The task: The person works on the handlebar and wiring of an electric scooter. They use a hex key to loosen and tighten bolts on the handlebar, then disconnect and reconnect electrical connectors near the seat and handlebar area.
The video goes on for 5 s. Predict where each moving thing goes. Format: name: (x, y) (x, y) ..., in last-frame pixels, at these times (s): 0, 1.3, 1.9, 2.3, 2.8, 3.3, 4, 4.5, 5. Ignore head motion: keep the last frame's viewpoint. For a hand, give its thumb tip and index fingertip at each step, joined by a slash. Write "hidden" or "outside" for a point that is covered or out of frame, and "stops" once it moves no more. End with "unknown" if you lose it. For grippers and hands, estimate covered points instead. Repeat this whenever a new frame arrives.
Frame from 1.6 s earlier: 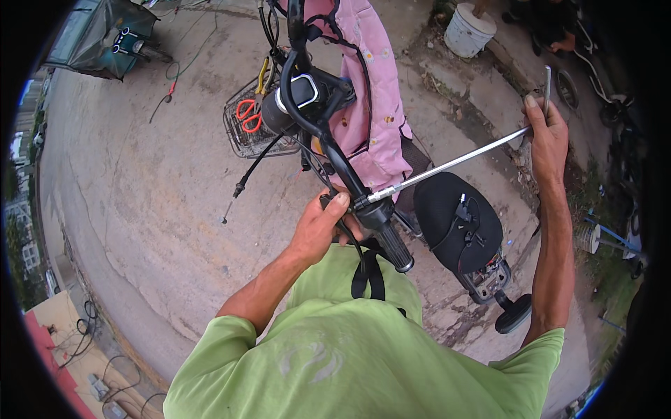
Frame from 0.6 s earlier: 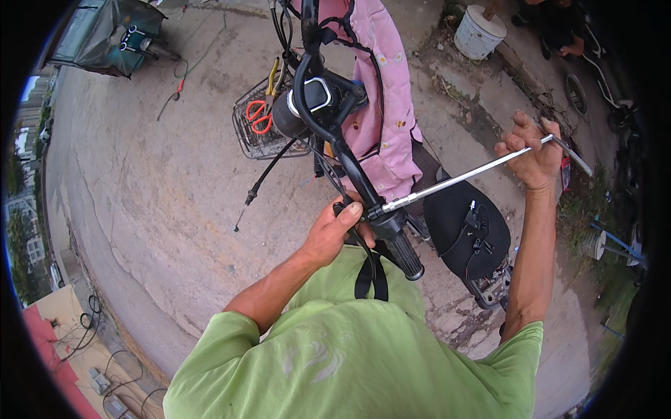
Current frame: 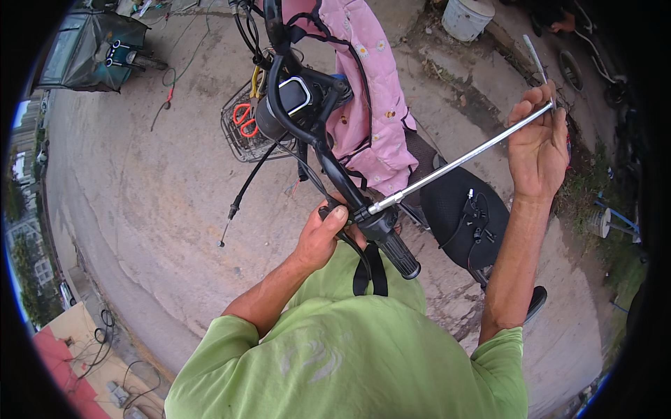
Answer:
silver T-handle hex wrench: (470, 156) (457, 165) (451, 161) (452, 151) (466, 152) (466, 134) (491, 233) (487, 229) (502, 232)
left hand: (339, 206)/(360, 204) (337, 215)/(355, 202) (336, 217)/(356, 204) (335, 211)/(360, 203) (329, 208)/(358, 203) (312, 196)/(345, 188) (312, 193)/(343, 180) (316, 189)/(343, 179) (327, 195)/(358, 195)
right hand: (565, 112)/(547, 84) (525, 96)/(524, 121) (531, 83)/(514, 102) (528, 85)/(533, 86) (539, 105)/(522, 99) (562, 116)/(541, 105) (483, 271)/(482, 260) (472, 268)/(467, 267) (452, 278)/(451, 278)

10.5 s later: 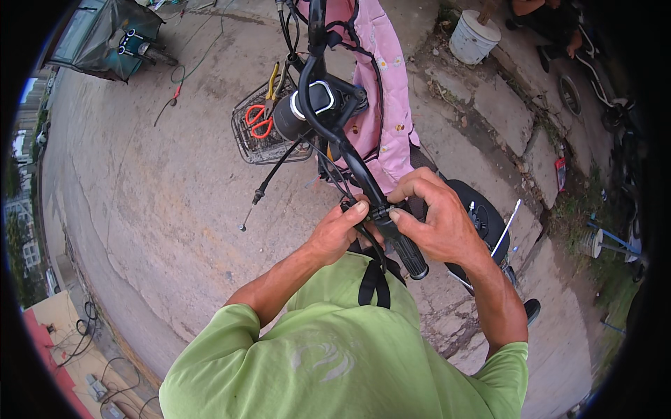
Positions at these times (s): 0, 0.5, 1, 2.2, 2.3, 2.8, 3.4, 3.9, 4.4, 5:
left hand: (362, 199)/(381, 204) (360, 201)/(380, 205) (346, 197)/(368, 192) (356, 200)/(375, 203) stops
right hand: (398, 213)/(405, 202) (394, 215)/(403, 203) (391, 212)/(403, 199) (392, 217)/(398, 203) (392, 216)/(398, 202) (404, 204)/(399, 191) (393, 199)/(395, 197) (396, 201)/(398, 200) (396, 200)/(394, 200) (394, 200)/(393, 197)

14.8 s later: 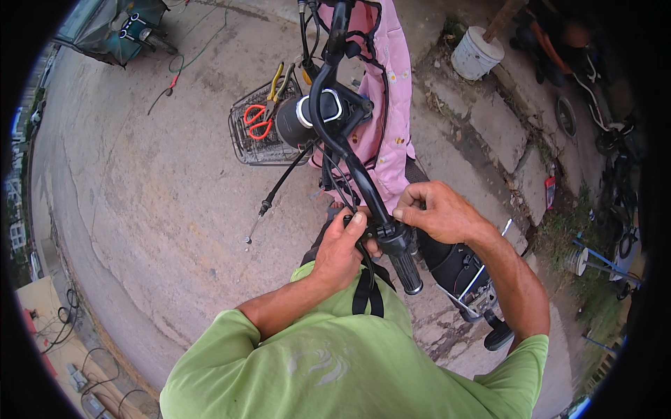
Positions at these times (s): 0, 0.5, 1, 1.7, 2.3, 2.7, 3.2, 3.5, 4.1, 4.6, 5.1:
black brake lever: (361, 243) (360, 241) (361, 241) (363, 242) (365, 242) (365, 242) (365, 243) (363, 239) (356, 238) (347, 232) (342, 244)
small metal bolt: (393, 217) (394, 218) (395, 216) (397, 219) (400, 217) (401, 216) (403, 214) (406, 216) (434, 243) (421, 296) (423, 324)
left hand: (359, 213)/(370, 213) (359, 212)/(372, 214) (359, 213)/(373, 214) (362, 214)/(376, 218) (363, 215)/(378, 216) (365, 215)/(379, 217) (365, 216)/(378, 218) (360, 214)/(375, 212) (350, 218)/(365, 217) (333, 209)/(351, 212) (322, 218)/(340, 226)
right hand: (399, 215)/(406, 216) (399, 218)/(405, 219) (400, 217)/(405, 218) (403, 219)/(406, 216) (403, 214)/(408, 216) (404, 217)/(409, 214) (410, 212)/(412, 211) (416, 209)/(412, 211) (442, 240)/(437, 238) (421, 288)/(417, 285) (422, 317)/(418, 316)

